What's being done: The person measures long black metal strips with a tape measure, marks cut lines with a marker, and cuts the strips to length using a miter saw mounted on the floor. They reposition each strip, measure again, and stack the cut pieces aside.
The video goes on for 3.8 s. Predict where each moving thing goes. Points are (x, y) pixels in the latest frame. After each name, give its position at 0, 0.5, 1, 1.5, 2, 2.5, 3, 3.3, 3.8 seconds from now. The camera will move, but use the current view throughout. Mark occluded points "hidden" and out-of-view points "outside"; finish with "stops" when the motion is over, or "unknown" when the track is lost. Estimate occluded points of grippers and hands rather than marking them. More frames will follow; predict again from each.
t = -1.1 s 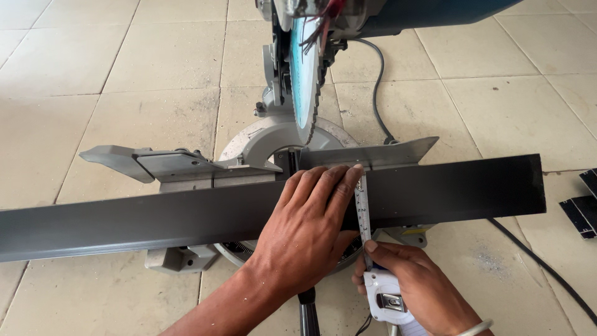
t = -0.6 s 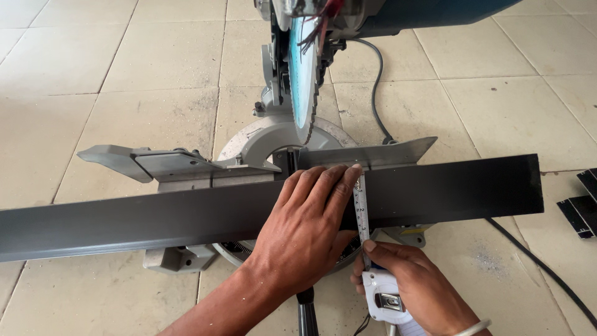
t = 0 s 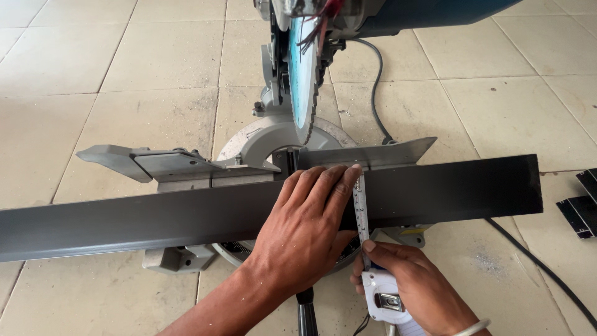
long black metal strip: (268, 208) (268, 208) (269, 208) (269, 208) (270, 208) (269, 208) (265, 209) (262, 211) (253, 213)

